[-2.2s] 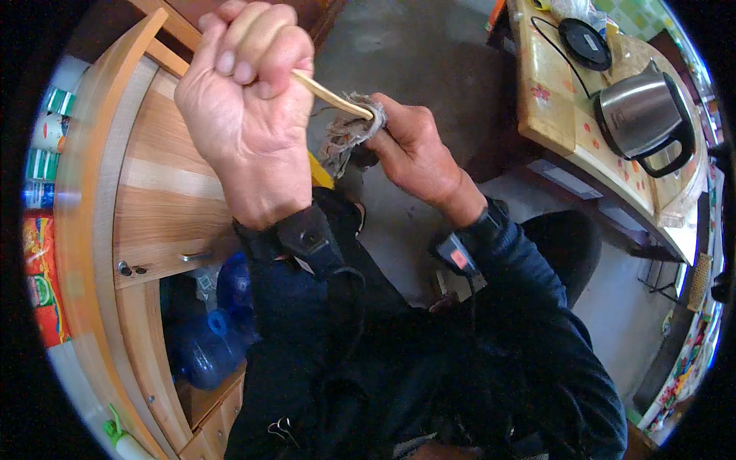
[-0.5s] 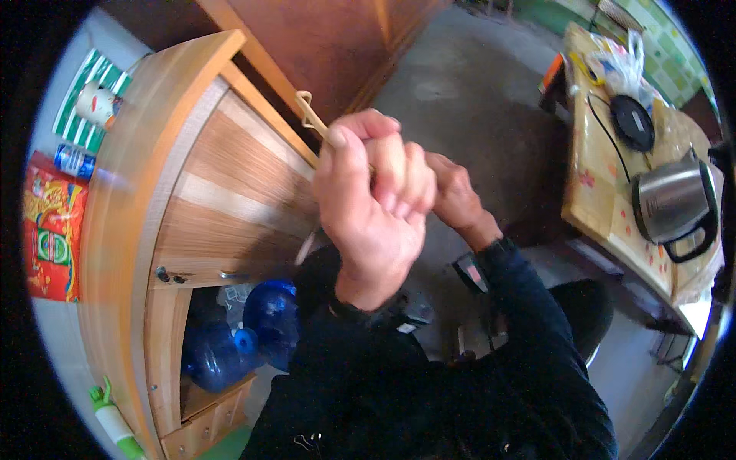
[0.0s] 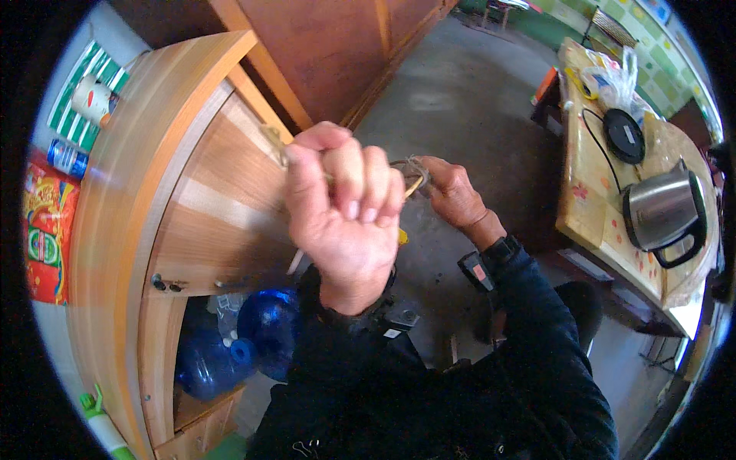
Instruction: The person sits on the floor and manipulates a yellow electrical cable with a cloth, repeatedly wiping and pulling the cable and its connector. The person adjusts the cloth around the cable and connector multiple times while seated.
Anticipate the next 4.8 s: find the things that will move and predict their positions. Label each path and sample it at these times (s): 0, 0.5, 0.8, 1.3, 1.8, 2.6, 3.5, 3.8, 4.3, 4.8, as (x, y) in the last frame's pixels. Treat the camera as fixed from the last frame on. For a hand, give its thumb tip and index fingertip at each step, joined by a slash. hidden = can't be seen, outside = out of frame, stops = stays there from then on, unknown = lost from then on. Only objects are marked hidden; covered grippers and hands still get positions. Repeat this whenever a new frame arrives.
yellow electrical cable: (412, 187) (415, 197) (406, 199) (406, 203) (443, 209) (441, 191) (478, 251) (503, 253) (513, 265) (499, 242)
gray cloth rag: (415, 172) (420, 177) (399, 213) (421, 193) (481, 191) (502, 228) (512, 221) (508, 214) (500, 234) (448, 212)
left hand: (290, 152)/(353, 134) (304, 137)/(365, 133) (306, 133)/(361, 127) (306, 129)/(354, 130) (345, 136)/(390, 144) (501, 208)/(505, 203) (510, 263)/(517, 220) (482, 250)/(481, 244) (504, 230)/(508, 217) (449, 215)/(452, 200)
right hand: (420, 184)/(410, 168) (428, 184)/(420, 165) (405, 213)/(403, 183) (431, 199)/(431, 188) (503, 182)/(494, 165) (505, 228)/(498, 221) (523, 207)/(513, 210) (536, 199)/(521, 196) (511, 228)/(505, 214) (522, 209)/(524, 193)

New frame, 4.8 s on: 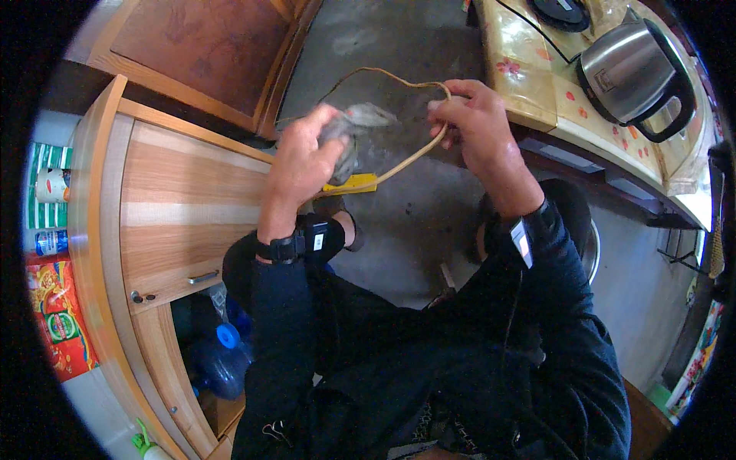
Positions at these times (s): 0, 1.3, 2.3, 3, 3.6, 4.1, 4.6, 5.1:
yellow electrical cable: (423, 149) (395, 114) (450, 117) (411, 129) (429, 81) (420, 107) (442, 123) (408, 134)
gray cloth rag: (348, 136) (408, 65) (449, 63) (346, 37) (296, 27) (312, 45) (414, 83) (373, 82)
left hand: (348, 139)/(351, 123) (376, 30)/(385, 26) (391, 36)/(424, 31) (299, 7)/(312, 14) (247, 25)/(260, 21) (255, 36)/(269, 32) (378, 53)/(390, 62) (336, 69)/(357, 68)
right hand: (433, 104)/(438, 89) (400, 186)/(395, 167) (462, 191)/(475, 196) (481, 207)/(496, 206) (554, 141)/(559, 140) (531, 159)/(537, 155) (467, 141)/(465, 117) (440, 175)/(445, 165)

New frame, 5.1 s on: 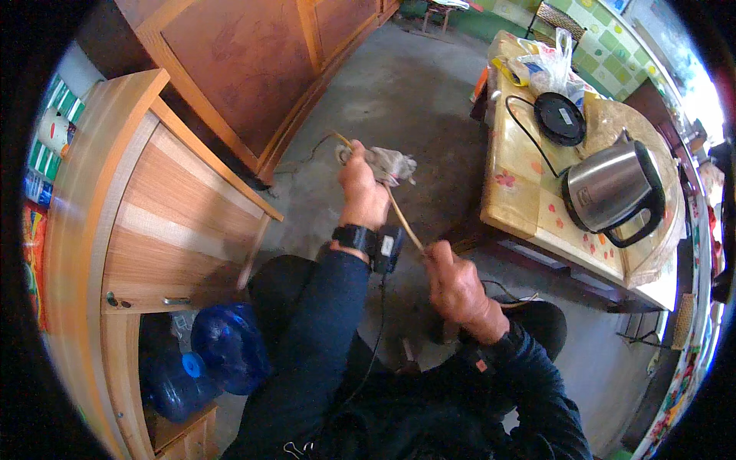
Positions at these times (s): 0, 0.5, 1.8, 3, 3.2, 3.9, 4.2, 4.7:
yellow electrical cable: (405, 223) (421, 225) (395, 223) (359, 235) (356, 231) (355, 193) (378, 201) (381, 180)
gray cloth rag: (383, 164) (408, 192) (359, 167) (319, 179) (334, 196) (303, 153) (367, 181) (332, 181)
left hand: (353, 143)/(372, 148) (380, 160)/(389, 170) (335, 145)/(341, 149) (312, 158)/(312, 163) (325, 173)/(326, 180) (313, 149)/(310, 144) (366, 189)/(362, 170) (330, 188)/(325, 178)
right hand: (427, 265)/(434, 258) (441, 251)/(445, 247) (449, 278)/(453, 275) (423, 293)/(419, 276) (386, 264)/(386, 254) (377, 229)/(373, 227) (384, 217)/(377, 218) (410, 189)/(399, 194)

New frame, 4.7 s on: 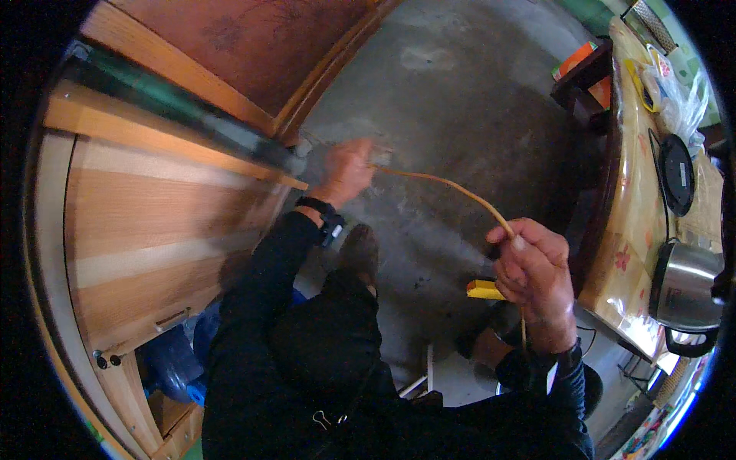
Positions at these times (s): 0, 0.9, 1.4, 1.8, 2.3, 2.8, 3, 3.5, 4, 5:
yellow electrical cable: (454, 185) (417, 195) (390, 223) (394, 221) (404, 215) (394, 216) (410, 212) (389, 208) (402, 220) (404, 229)
gray cloth rag: (377, 156) (376, 141) (380, 152) (363, 134) (391, 153) (363, 137) (392, 153) (348, 133) (376, 140) (379, 153)
left hand: (374, 165)/(369, 152) (363, 141)/(371, 136) (344, 132)/(366, 134) (339, 108)/(349, 117) (373, 129)/(379, 133) (351, 126)/(356, 129) (371, 135)/(378, 139) (332, 124)/(331, 130) (360, 130)/(368, 132) (363, 140)/(371, 144)
right hand: (509, 241)/(491, 241) (459, 261)/(456, 257) (426, 285)/(428, 279) (441, 288)/(440, 280) (446, 271)/(446, 263) (455, 289)/(457, 283) (456, 276)/(457, 272) (456, 305)/(453, 297) (460, 295)/(458, 287) (450, 293)/(452, 292)

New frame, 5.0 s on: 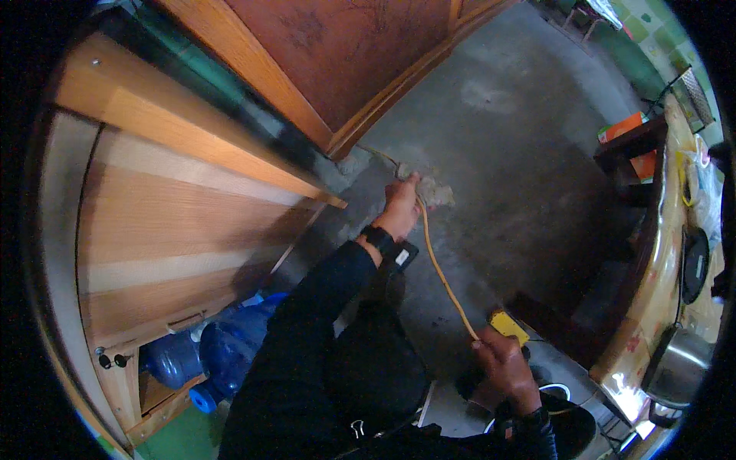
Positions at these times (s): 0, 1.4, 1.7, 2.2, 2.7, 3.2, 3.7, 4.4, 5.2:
yellow electrical cable: (442, 274) (456, 255) (448, 230) (462, 213) (452, 218) (445, 211) (445, 215) (419, 193) (505, 271)
gray cloth rag: (428, 189) (492, 361) (528, 394) (530, 407) (525, 413) (525, 408) (518, 401) (487, 306) (407, 130)
left hand: (415, 172)/(421, 177) (505, 365)/(508, 353) (518, 421)/(532, 392) (518, 428)/(523, 403) (502, 426)/(511, 403) (504, 421)/(514, 396) (485, 421)/(504, 388) (488, 313)/(500, 278) (415, 133)/(406, 123)
right hand: (476, 344)/(476, 343) (462, 301)/(462, 293) (466, 278)/(476, 264) (482, 244)/(479, 231) (475, 256)/(471, 241) (471, 251)/(466, 237) (471, 259)/(468, 244) (488, 278)/(491, 269) (537, 331)/(540, 326)

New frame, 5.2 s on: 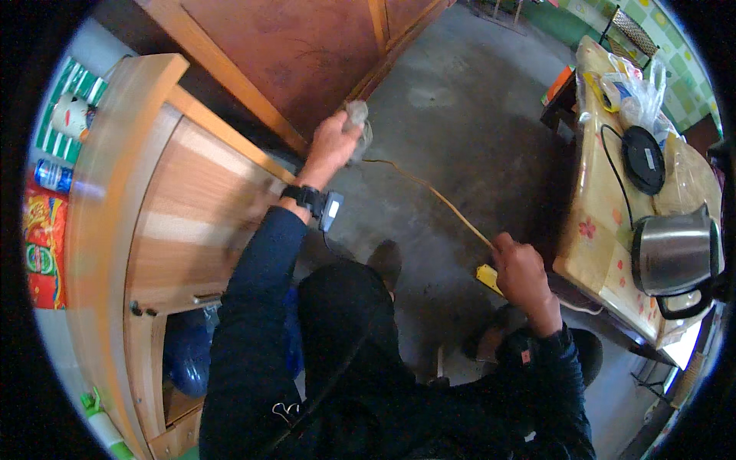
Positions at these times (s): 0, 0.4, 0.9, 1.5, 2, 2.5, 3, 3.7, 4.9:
yellow electrical cable: (454, 209) (454, 218) (427, 210) (446, 202) (433, 203) (446, 209) (453, 223) (432, 219) (425, 229)
gray cloth rag: (357, 127) (421, 186) (388, 145) (420, 153) (364, 158) (393, 169) (428, 187) (414, 188) (407, 180)
left hand: (361, 127)/(355, 122) (402, 164)/(409, 171) (362, 135)/(380, 135) (400, 141)/(408, 139) (355, 137)/(359, 150) (384, 152)/(386, 159) (418, 165)/(427, 170) (414, 162)/(411, 166) (388, 167)/(396, 168)
right hand: (500, 254)/(502, 250) (497, 268)/(495, 262) (488, 275)/(490, 269) (502, 275)/(502, 271) (500, 268)/(500, 263) (498, 271)/(498, 264) (487, 282)/(486, 270) (460, 266)/(462, 256) (452, 283)/(456, 271)

